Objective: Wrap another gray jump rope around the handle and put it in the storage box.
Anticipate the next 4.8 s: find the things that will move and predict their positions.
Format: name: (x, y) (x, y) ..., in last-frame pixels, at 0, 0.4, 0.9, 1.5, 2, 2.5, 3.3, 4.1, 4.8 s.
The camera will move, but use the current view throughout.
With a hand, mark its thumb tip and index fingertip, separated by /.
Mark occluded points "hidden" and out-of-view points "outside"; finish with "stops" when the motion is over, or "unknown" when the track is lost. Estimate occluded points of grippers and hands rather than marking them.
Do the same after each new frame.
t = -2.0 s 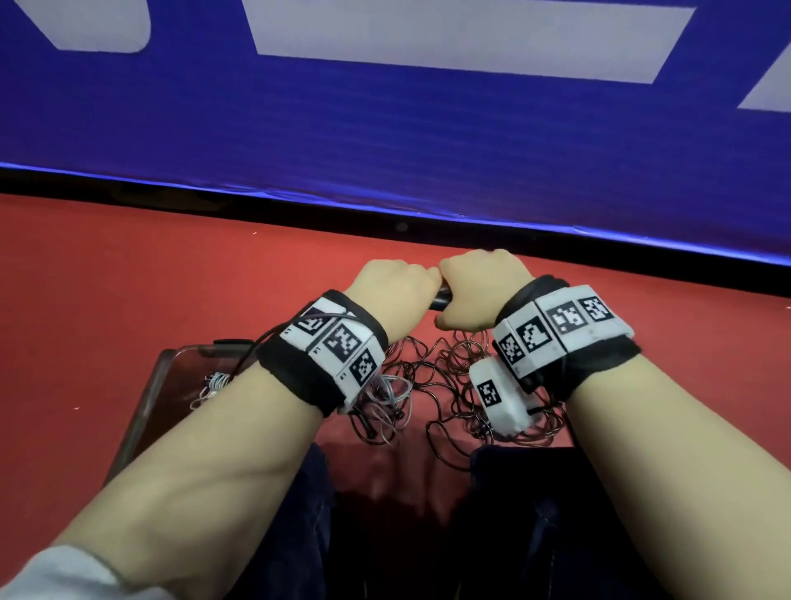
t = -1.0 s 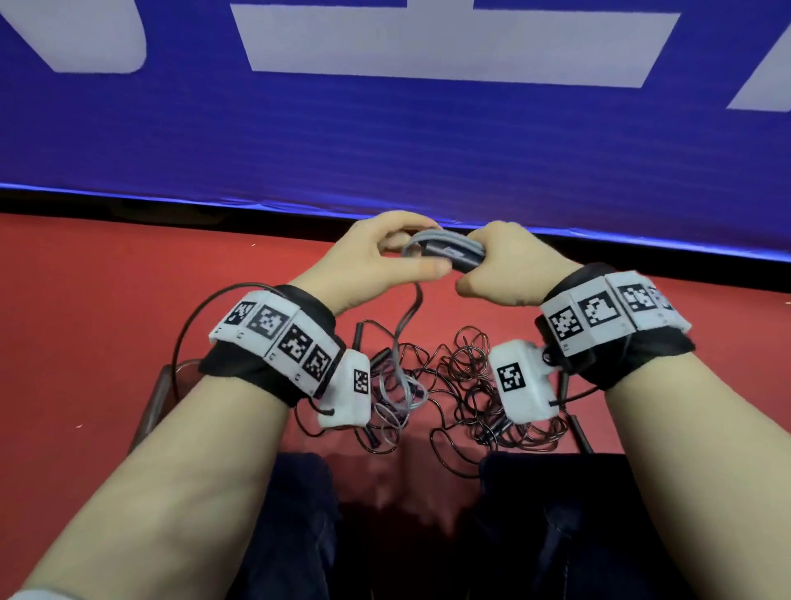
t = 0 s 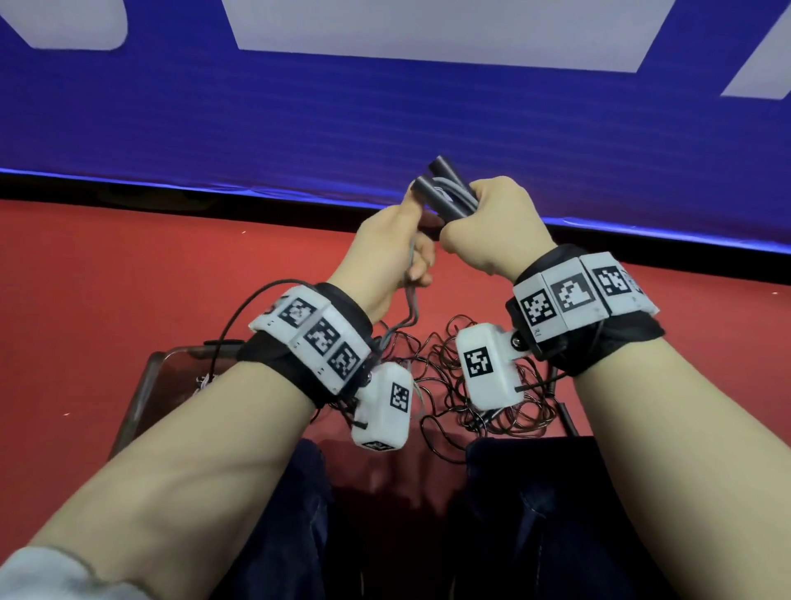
gray jump rope with black handles: (452, 198) (448, 263) (416, 313) (423, 266) (442, 210) (479, 202) (420, 334) (425, 279) (461, 230)
left hand: (417, 186)/(436, 222) (405, 289)/(424, 280) (395, 280)/(406, 294) (397, 248)/(425, 239) (415, 221)/(421, 238) (447, 244)/(453, 270) (425, 309)/(404, 307) (431, 246)/(428, 267) (431, 245)/(443, 266)
right hand: (451, 234)/(459, 226) (468, 286)/(465, 279) (441, 322)/(437, 319) (435, 303)/(444, 284) (458, 243)/(458, 238) (489, 235)/(487, 233) (448, 338)/(446, 338) (445, 309)/(450, 294) (459, 286)/(480, 260)

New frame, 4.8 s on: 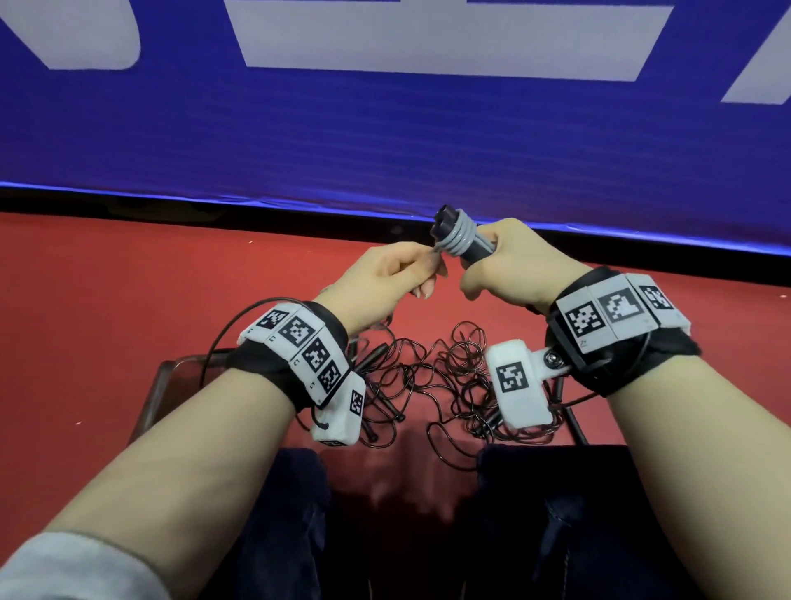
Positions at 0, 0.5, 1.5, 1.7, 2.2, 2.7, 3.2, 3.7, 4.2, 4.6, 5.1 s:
gray jump rope with black handles: (465, 239) (494, 212) (451, 311) (431, 338) (424, 334) (423, 310) (438, 237) (457, 230) (444, 235) (434, 224) (445, 290)
left hand: (435, 253)/(447, 274) (439, 271)/(443, 290) (448, 306)/(430, 312) (438, 319)/(438, 318) (441, 302)/(425, 305) (437, 271)/(435, 298) (423, 251)/(440, 253) (462, 257)/(444, 266) (449, 235)/(447, 258) (433, 227)/(414, 269) (424, 299)/(415, 310)
right hand: (464, 293)/(483, 268) (489, 266)/(508, 243) (467, 325)/(469, 329) (457, 343)/(458, 348) (462, 343)/(460, 335) (454, 313)/(449, 319) (454, 260)/(455, 225) (462, 255)/(475, 236) (433, 285)/(457, 274) (446, 268)/(456, 264) (476, 312)/(469, 312)

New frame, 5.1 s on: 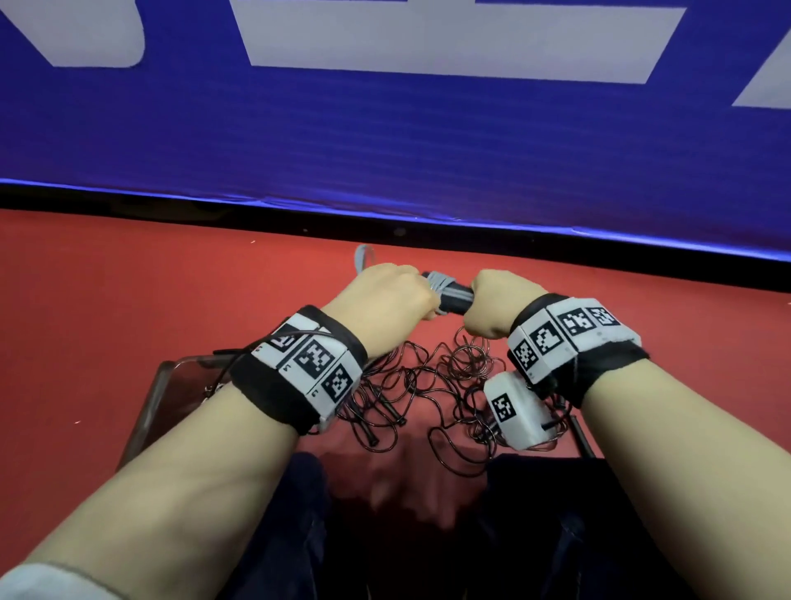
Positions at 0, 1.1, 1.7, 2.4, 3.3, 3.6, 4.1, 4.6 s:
gray jump rope with black handles: (450, 294) (426, 346) (451, 223) (460, 257) (410, 361) (418, 357) (430, 354) (450, 259)
left hand: (429, 304)/(420, 315) (434, 311)/(441, 318) (434, 255)/(447, 267) (452, 288)/(444, 315) (419, 342)/(388, 356) (412, 374)/(407, 362) (400, 269)/(425, 247) (427, 246)/(463, 274)
right hand: (481, 318)/(475, 317) (481, 369)/(474, 351) (469, 302)/(488, 271) (484, 294)/(476, 291) (417, 345)/(436, 349) (410, 375)/(462, 363) (410, 348)/(474, 376) (449, 222)/(474, 303)

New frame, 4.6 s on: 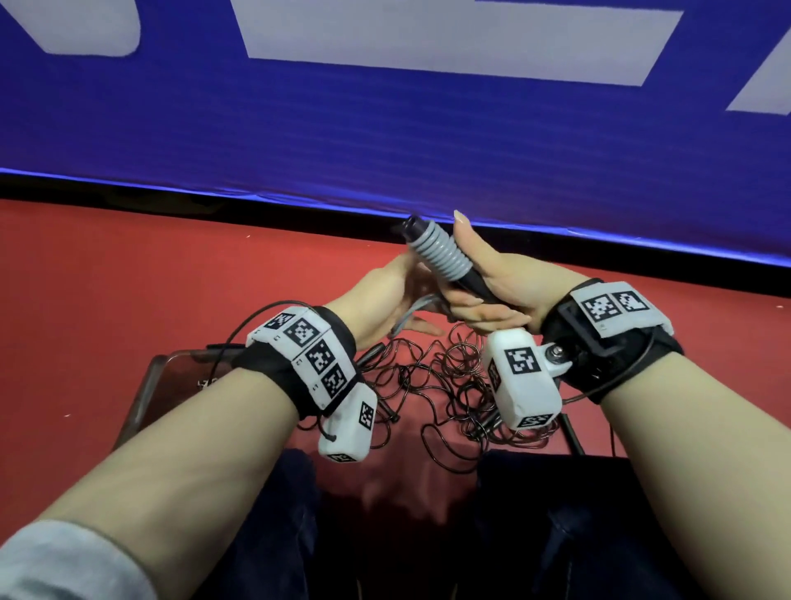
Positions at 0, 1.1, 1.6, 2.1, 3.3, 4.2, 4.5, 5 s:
gray jump rope with black handles: (445, 256) (431, 236) (436, 220) (428, 257) (424, 219) (422, 210) (439, 226) (430, 279)
left hand: (422, 243)/(458, 271) (449, 307)/(426, 265) (418, 282)/(408, 301) (408, 272)/(437, 224) (449, 210)/(443, 257) (418, 214)/(404, 263) (436, 248)/(403, 273) (415, 301)/(405, 308)
right hand: (445, 218)/(469, 299) (434, 192)/(459, 275) (441, 171)/(457, 266) (422, 221)/(469, 286) (424, 186)/(455, 263) (417, 244)/(424, 252) (435, 253)/(445, 256) (437, 297)/(443, 289)

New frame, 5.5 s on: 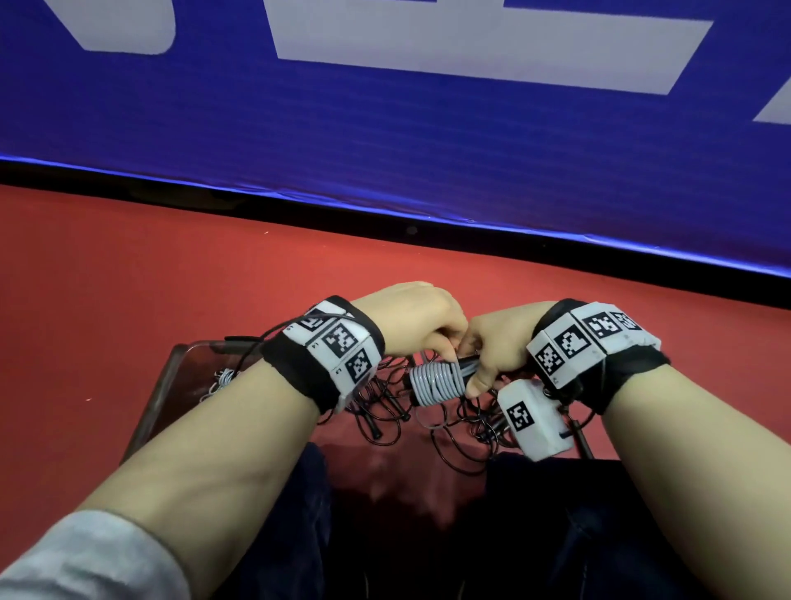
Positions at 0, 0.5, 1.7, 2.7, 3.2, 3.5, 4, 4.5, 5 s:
gray jump rope with black handles: (440, 380) (422, 355) (475, 219) (448, 341) (426, 378) (426, 381) (418, 308) (451, 213) (457, 218)
left hand: (466, 355)/(450, 345) (448, 317)/(446, 318) (457, 260)/(447, 282) (452, 329)/(441, 327) (441, 345)/(426, 340) (442, 344)/(424, 339) (427, 296)/(433, 294) (455, 255)/(464, 280) (452, 260)/(451, 282)
right hand: (465, 394)/(464, 381) (451, 377)/(443, 374) (476, 233)/(488, 255) (459, 361)/(467, 357) (460, 388)/(449, 376) (460, 390)/(452, 379) (441, 341)/(428, 326) (458, 252)/(461, 257) (457, 246)/(483, 258)

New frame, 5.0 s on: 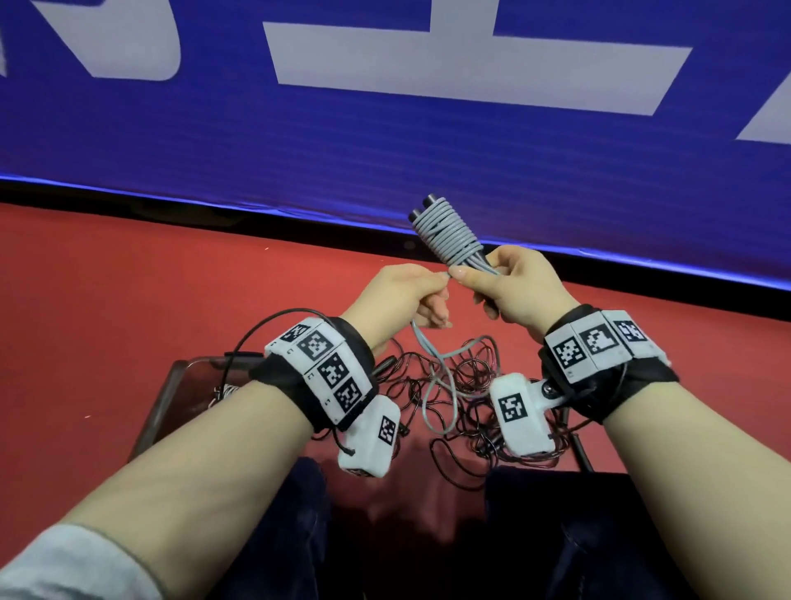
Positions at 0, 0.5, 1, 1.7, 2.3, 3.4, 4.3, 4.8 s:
gray jump rope with black handles: (450, 236) (451, 241) (452, 305) (417, 395) (423, 241) (452, 313) (399, 374) (417, 232)
left hand: (446, 277)/(445, 298) (426, 286)/(439, 300) (442, 308)/(433, 311) (441, 357)/(437, 357) (429, 278)/(422, 304) (439, 310)/(439, 312) (433, 336)/(424, 338) (427, 276)/(432, 294)
right hand: (451, 264)/(476, 274) (468, 275)/(472, 277) (465, 312)/(461, 310) (449, 391)/(444, 387) (458, 277)/(455, 286) (465, 318)/(466, 318) (437, 368)/(417, 356) (451, 286)/(441, 284)

